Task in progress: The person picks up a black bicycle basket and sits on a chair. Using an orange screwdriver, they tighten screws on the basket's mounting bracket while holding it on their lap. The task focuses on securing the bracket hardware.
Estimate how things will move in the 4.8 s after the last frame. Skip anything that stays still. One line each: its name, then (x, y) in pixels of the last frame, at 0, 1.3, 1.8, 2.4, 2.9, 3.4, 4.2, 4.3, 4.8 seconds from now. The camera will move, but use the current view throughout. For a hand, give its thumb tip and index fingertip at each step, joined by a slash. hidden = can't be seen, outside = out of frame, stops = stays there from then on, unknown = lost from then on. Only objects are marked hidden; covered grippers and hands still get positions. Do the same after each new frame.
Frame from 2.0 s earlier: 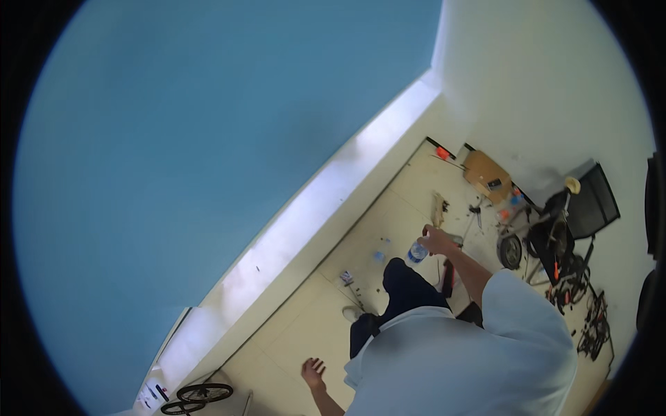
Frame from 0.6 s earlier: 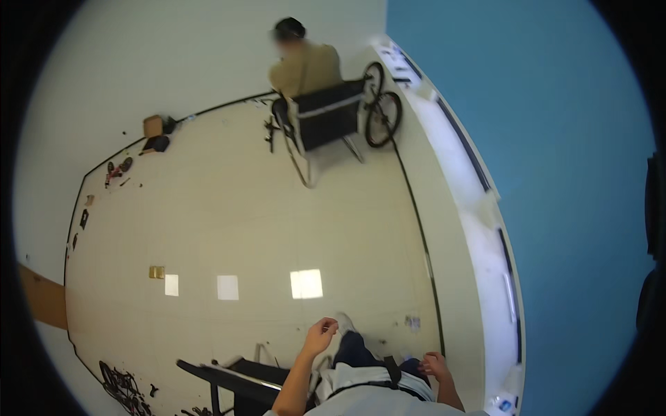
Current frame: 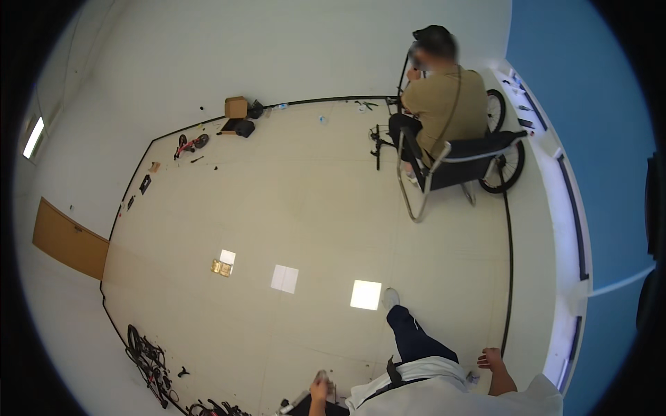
left hand: (326, 378)/(329, 380) (213, 189)/(217, 193) (204, 188)/(208, 191) (201, 142)/(203, 145) (202, 148)/(205, 152) (194, 125)/(195, 128) (237, 122)/(238, 123) stops
right hand: (483, 349)/(483, 350) (315, 218)/(314, 223) (276, 118)/(277, 120) (267, 121)/(269, 124) (248, 82)/(249, 84) (235, 120)/(235, 123) (243, 120)/(245, 122) (246, 122)/(248, 124) (247, 124)/(252, 126)

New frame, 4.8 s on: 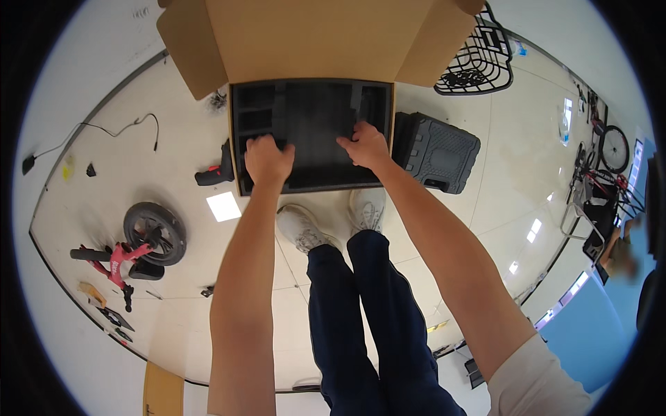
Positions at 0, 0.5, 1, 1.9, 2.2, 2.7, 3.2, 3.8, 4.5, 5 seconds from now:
black bicycle basket: (476, 54) (476, 54) (476, 54) (476, 54) (476, 54) (476, 54) (476, 54) (507, 67) hidden (593, 367)
left hand: (288, 148)/(275, 146) (280, 180)/(272, 173) (276, 194)/(254, 174) (254, 406)/(240, 379) (408, 372)/(391, 358) (511, 333)/(499, 328) (516, 206)/(503, 208) (504, 83)/(501, 99) unknown
right hand: (338, 141)/(354, 131) (350, 146)/(355, 139) (346, 175)/(356, 155) (440, 335)/(434, 324) (487, 337)/(481, 334) (483, 360)/(478, 359) (520, 327)/(514, 327) (557, 284)/(554, 289) unknown

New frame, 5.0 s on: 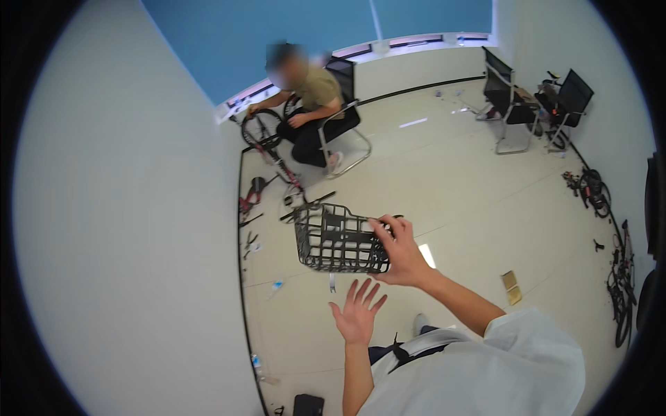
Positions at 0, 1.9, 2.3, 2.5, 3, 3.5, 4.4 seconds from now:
black bicycle basket: (341, 240) (368, 198) (368, 203) (366, 204) (367, 199) (371, 201) (507, 142)
left hand: (325, 300)/(356, 278) (342, 237)/(360, 216) (345, 241)/(362, 215) (348, 241)/(361, 216) (348, 240)/(357, 217) (355, 231)/(361, 226) (489, 140)/(487, 144)
right hand: (374, 272)/(371, 221) (391, 312)/(386, 303) (408, 304)/(401, 298) (413, 302)/(407, 296) (415, 295)/(410, 289) (437, 281)/(439, 282) (535, 192)/(534, 197)

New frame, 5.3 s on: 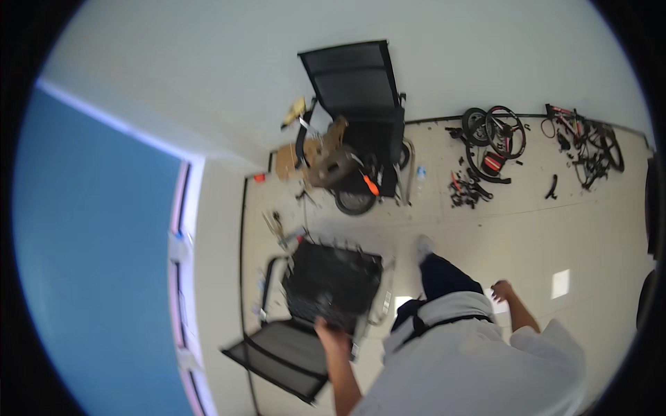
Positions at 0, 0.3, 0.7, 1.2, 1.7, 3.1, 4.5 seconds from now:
black bicycle basket: (331, 283) (293, 296) (264, 227) (287, 221) (282, 225) (326, 259) (328, 259)
orange screwdriver: (368, 182) (368, 182) (368, 182) (368, 182) (323, 240) (321, 275) (317, 270)
left hand: (320, 317)/(326, 308) (294, 325)/(304, 314) (249, 245)/(256, 240) (269, 232)/(277, 227) (264, 239)/(275, 231) (303, 255)/(317, 254) (303, 255)/(316, 255)
right hand: (490, 289)/(490, 295) (426, 193)/(428, 195) (379, 201)/(384, 196) (380, 196)/(382, 189) (343, 245)/(346, 240) (335, 281)/(337, 276) (331, 273)/(332, 269)

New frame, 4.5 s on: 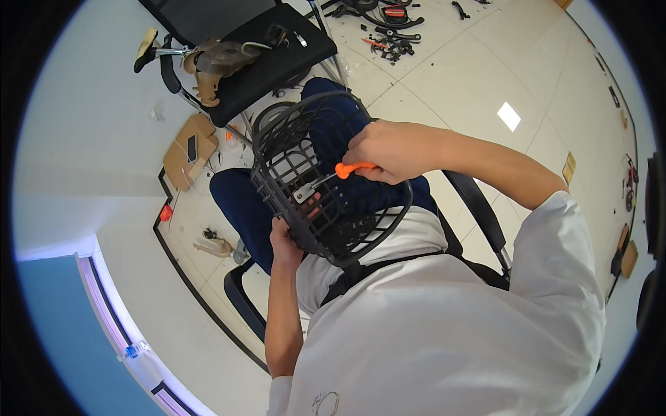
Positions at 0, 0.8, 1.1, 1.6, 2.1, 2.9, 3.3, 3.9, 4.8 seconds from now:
black bicycle basket: (329, 179) (328, 182) (328, 181) (290, 185) (285, 182) (275, 198) (273, 189) (272, 182) (274, 182)
orange screwdriver: (344, 171) (349, 173) (352, 180) (323, 191) (328, 184) (284, 193) (289, 197) (293, 181) (283, 180)
left hand: (283, 210)/(303, 193) (292, 217)/(298, 200) (290, 219)/(298, 198) (260, 229)/(260, 197) (272, 236)/(259, 192) (239, 250)/(241, 202) (213, 212)/(241, 198) (225, 219)/(244, 202) (227, 215)/(248, 206)
right hand: (367, 171)/(360, 164) (367, 171)/(372, 157) (363, 187)/(368, 168) (335, 199)/(342, 186) (344, 189)/(343, 174) (303, 187)/(301, 181) (309, 199)/(304, 189) (310, 165)/(316, 165) (306, 180)/(293, 164)

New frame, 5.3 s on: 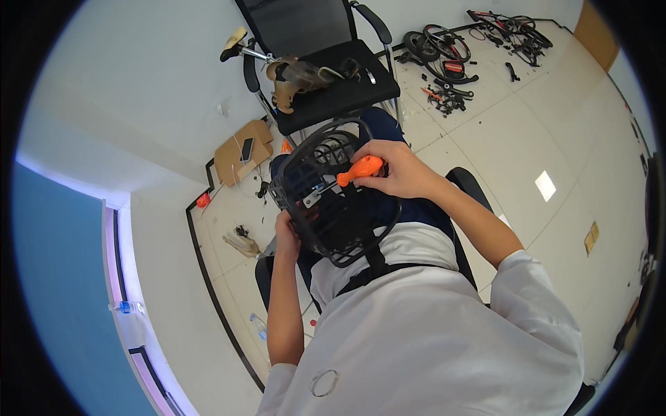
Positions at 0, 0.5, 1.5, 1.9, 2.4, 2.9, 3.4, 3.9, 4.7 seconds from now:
orange screwdriver: (348, 177) (351, 179) (330, 189) (323, 190) (329, 188) (331, 188) (330, 188) (376, 179) (348, 176)
left hand: (286, 206)/(303, 201) (292, 202)/(309, 195) (299, 207)/(317, 201) (299, 206)/(312, 204) (303, 204)/(319, 202) (305, 204)/(320, 205) (301, 204)/(318, 201) (296, 208)/(312, 200) (300, 213)/(305, 206)
right hand: (365, 183)/(359, 165) (363, 180)/(361, 169) (327, 199)/(332, 190) (323, 200)/(327, 192) (328, 197)/(333, 191) (329, 198)/(332, 186) (329, 196)/(332, 188) (345, 155)/(347, 163) (352, 164)/(357, 162)

